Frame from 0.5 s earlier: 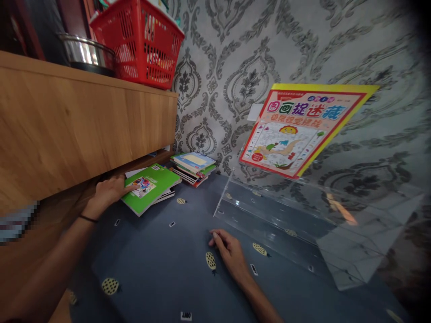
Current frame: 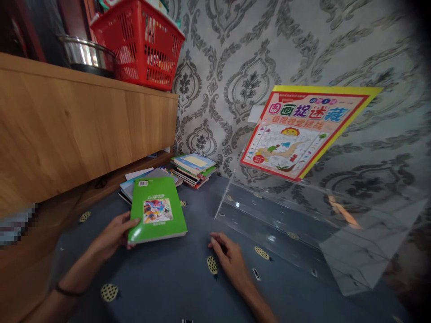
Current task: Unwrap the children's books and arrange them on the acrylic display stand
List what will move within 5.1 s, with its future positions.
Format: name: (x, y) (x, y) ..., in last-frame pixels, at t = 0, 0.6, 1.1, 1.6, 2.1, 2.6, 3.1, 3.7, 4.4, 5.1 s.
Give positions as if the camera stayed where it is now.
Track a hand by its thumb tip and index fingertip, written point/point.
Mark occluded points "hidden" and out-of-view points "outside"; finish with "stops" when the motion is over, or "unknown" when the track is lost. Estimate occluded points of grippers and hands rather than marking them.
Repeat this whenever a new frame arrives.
green Journey to the West book: (157, 209) (173, 240) (175, 252) (181, 242) (187, 271) (182, 272) (184, 263) (187, 267) (189, 272) (185, 281)
left hand: (145, 219)/(141, 220) (171, 254)/(175, 252) (160, 235)/(166, 228) (172, 206)/(178, 208) (178, 218)/(186, 228) (177, 210)/(185, 216) (177, 213)/(188, 219) (176, 213)/(190, 219) (180, 224)/(179, 212) (182, 227)/(188, 227)
right hand: (211, 238)/(205, 237) (204, 254)/(195, 237) (208, 247)/(202, 237) (204, 243)/(199, 239) (214, 249)/(202, 248) (213, 254)/(201, 254) (214, 253)/(203, 252) (215, 251)/(206, 249) (218, 249)/(213, 247) (220, 262)/(218, 261)

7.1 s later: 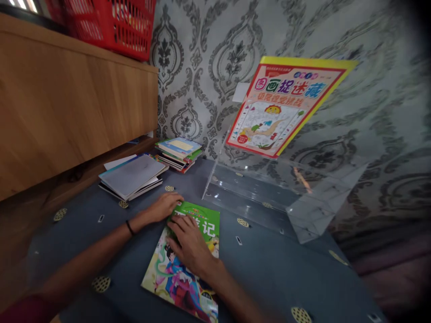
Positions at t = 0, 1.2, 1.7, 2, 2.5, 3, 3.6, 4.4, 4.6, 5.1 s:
right hand: (167, 237)/(164, 223) (176, 242)/(172, 224) unknown

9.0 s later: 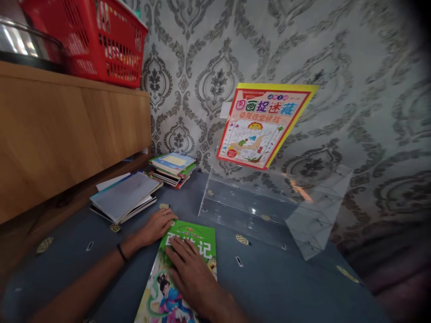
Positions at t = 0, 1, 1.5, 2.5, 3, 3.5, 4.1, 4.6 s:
right hand: (167, 269)/(162, 248) (167, 268)/(163, 248) (167, 240)/(168, 223) (169, 239)/(167, 222) (175, 244)/(173, 225) (191, 245)/(188, 227) (202, 237)/(198, 229) (208, 238)/(203, 231)

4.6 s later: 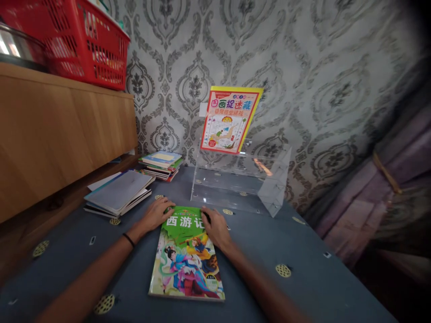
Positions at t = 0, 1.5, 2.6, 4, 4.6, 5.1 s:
left hand: (173, 209)/(176, 208) (169, 207)/(174, 207) (201, 228)/(212, 226) (202, 239)/(218, 242) (205, 247)/(224, 248) (220, 297)/(221, 271)
right hand: (203, 214)/(198, 210) (207, 218)/(202, 215) (214, 221)/(203, 213) (217, 230)/(206, 222) (218, 237)/(209, 228) (217, 244)/(206, 240)

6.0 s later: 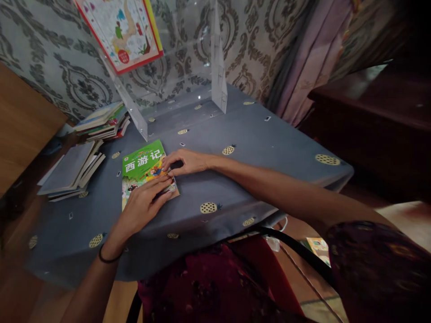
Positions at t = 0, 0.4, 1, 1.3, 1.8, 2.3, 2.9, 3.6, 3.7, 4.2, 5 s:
left hand: (172, 193)/(175, 181) (172, 195)/(175, 182) (172, 200)/(173, 186) (169, 202)/(172, 191) (170, 198)/(174, 189) (171, 199)/(173, 191) (165, 216)/(169, 204) (161, 219)/(162, 209) (159, 221)/(160, 210) (140, 233)/(143, 218) (125, 238)/(119, 223)
right hand: (167, 176)/(163, 175) (166, 175)/(162, 175) (172, 182)/(159, 182) (169, 189)/(157, 188) (163, 193)/(159, 183) (165, 192)/(160, 183) (171, 197)/(161, 188) (171, 209)/(160, 202) (167, 213)/(157, 205) (152, 223)/(140, 216) (139, 225)/(131, 222)

